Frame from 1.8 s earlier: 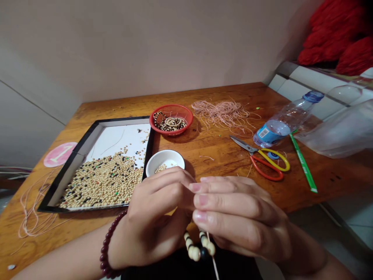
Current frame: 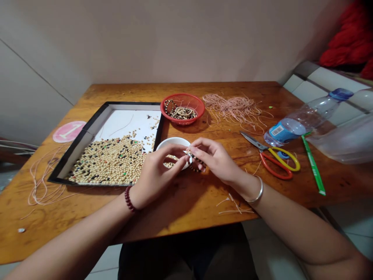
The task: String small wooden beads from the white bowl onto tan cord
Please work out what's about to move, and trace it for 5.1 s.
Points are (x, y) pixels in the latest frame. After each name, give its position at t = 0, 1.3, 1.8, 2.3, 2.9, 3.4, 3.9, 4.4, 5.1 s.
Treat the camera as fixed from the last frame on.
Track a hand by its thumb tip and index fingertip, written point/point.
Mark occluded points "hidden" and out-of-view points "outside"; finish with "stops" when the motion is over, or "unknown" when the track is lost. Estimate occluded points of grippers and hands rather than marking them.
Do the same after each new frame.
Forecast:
wooden bead bracelet: (193, 162) (190, 164) (187, 153) (168, 155) (194, 163) (200, 105) (173, 111) hidden hidden
left hand: (188, 160)/(189, 154) (181, 150)/(181, 162) (178, 141)/(181, 143) (164, 138)/(170, 137) (191, 182)/(193, 158) (192, 202)/(191, 185) (197, 195)/(190, 177) (195, 179)/(190, 164) (196, 179)/(191, 165)
right hand: (189, 149)/(189, 152) (196, 145)/(195, 145) (196, 145)/(192, 144) (212, 127)/(192, 128) (204, 136)/(181, 150) (191, 103)/(185, 108) (175, 101)/(171, 106) (200, 96)/(197, 92) (215, 123)/(214, 122)

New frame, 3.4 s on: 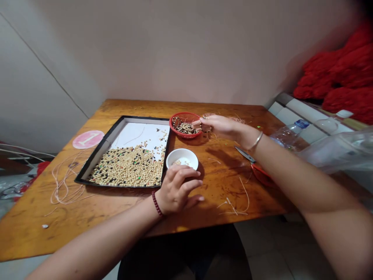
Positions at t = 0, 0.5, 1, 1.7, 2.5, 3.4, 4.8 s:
wooden bead bracelet: (205, 124) (182, 127) hidden hidden hidden hidden hidden
long tan cord: hidden hidden hidden (211, 136) (224, 118) (204, 184) (275, 165)
left hand: (202, 196)/(201, 183) (205, 192)/(200, 177) (202, 181)/(199, 168) (202, 181)/(200, 169) (201, 182)/(200, 171) (199, 181)/(200, 179) (172, 157)/(184, 159)
right hand: (199, 122)/(194, 126) (184, 119)/(181, 123) (203, 115)/(200, 112) (215, 137)/(214, 137) (227, 105)/(224, 111) (211, 202)/(203, 201) unknown

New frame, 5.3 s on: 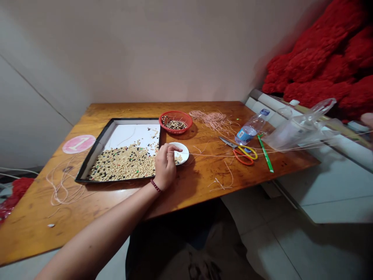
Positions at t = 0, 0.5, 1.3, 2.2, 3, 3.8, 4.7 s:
long tan cord: (245, 155) (235, 165) (202, 177) (219, 105) hidden hidden hidden
left hand: (171, 148)/(180, 152) (190, 160)/(189, 163) (189, 160)/(186, 149) (187, 158)/(183, 148) (188, 160)/(188, 153) (200, 179)/(206, 175) (202, 188)/(206, 183)

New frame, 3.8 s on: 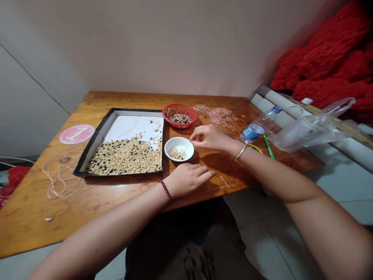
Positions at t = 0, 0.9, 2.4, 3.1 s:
left hand: (205, 177)/(212, 173) (208, 186)/(211, 180) (166, 227)/(163, 230) (171, 221)/(173, 201)
right hand: (194, 142)/(192, 142) (196, 140)/(192, 140) (174, 248)/(155, 231) (194, 200)/(197, 212)

